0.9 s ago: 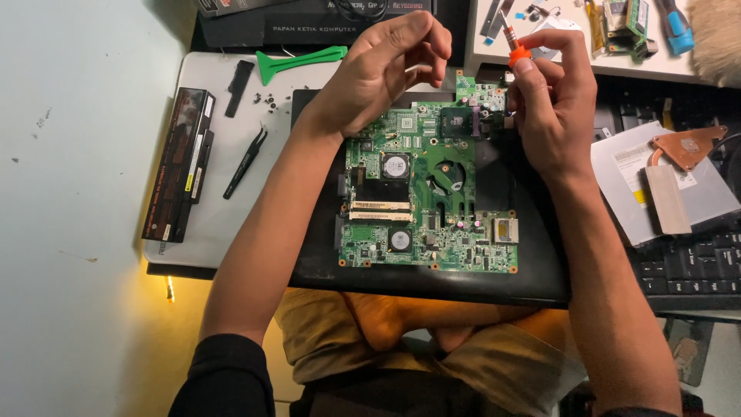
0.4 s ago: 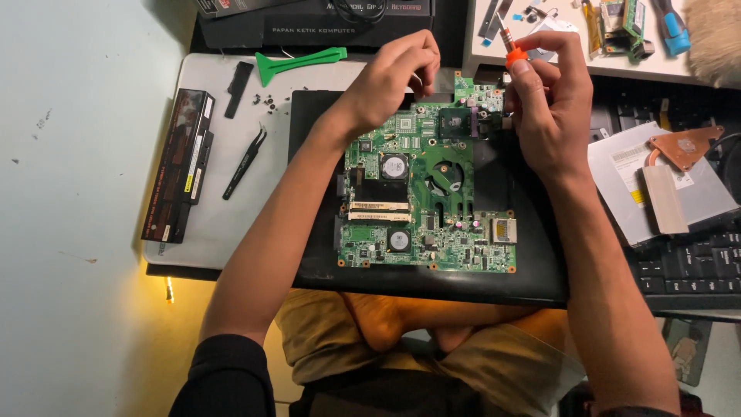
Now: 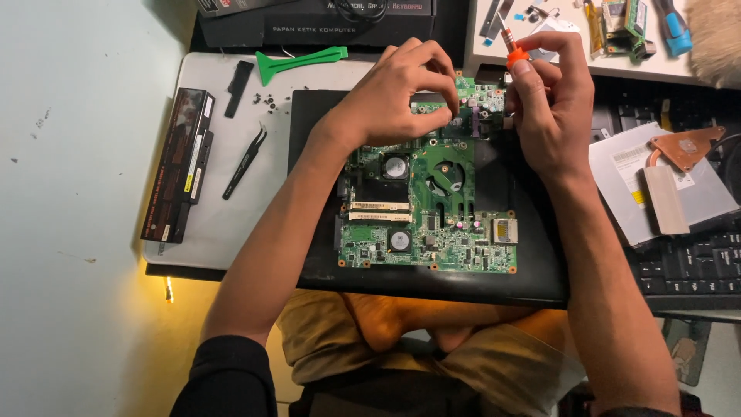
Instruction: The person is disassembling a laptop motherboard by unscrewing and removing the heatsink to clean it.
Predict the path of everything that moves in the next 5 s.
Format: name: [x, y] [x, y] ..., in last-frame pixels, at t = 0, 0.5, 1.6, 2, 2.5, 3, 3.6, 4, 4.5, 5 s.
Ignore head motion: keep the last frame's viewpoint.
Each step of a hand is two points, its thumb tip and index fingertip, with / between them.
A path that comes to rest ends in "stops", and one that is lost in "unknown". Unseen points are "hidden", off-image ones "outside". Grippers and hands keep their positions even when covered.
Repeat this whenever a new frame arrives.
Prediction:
left hand: [450, 113]/[450, 117] [449, 119]/[455, 124] [451, 126]/[452, 125] [450, 124]/[448, 131] [467, 118]/[460, 81] [462, 119]/[461, 78] [457, 116]/[464, 78] [453, 114]/[462, 78] [459, 99]/[462, 72] [456, 114]/[460, 76]

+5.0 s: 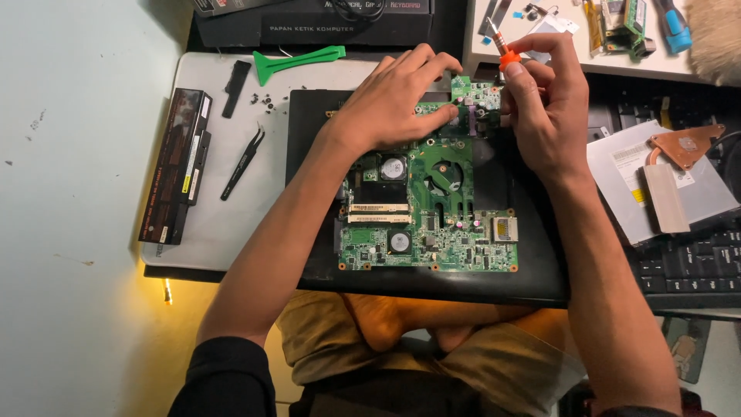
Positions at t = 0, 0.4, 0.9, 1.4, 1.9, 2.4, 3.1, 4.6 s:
orange-handled screwdriver: [511, 61] [509, 63] [509, 63] [508, 64] [508, 62] [543, 48] [562, 41] [553, 43]
left hand: [455, 112]/[459, 74] [458, 110]/[459, 75] [463, 105]/[461, 74] [457, 113]/[462, 72] [457, 114]/[463, 74] [421, 13]/[427, 2] [439, 107]/[457, 110] [438, 119]/[450, 112]
right hand: [513, 63]/[512, 56] [511, 65]/[511, 58] [510, 66]/[509, 59] [510, 65]/[507, 60] [509, 66]/[508, 58] [548, 50]/[544, 43] [568, 40]/[565, 35] [560, 41]/[556, 39]

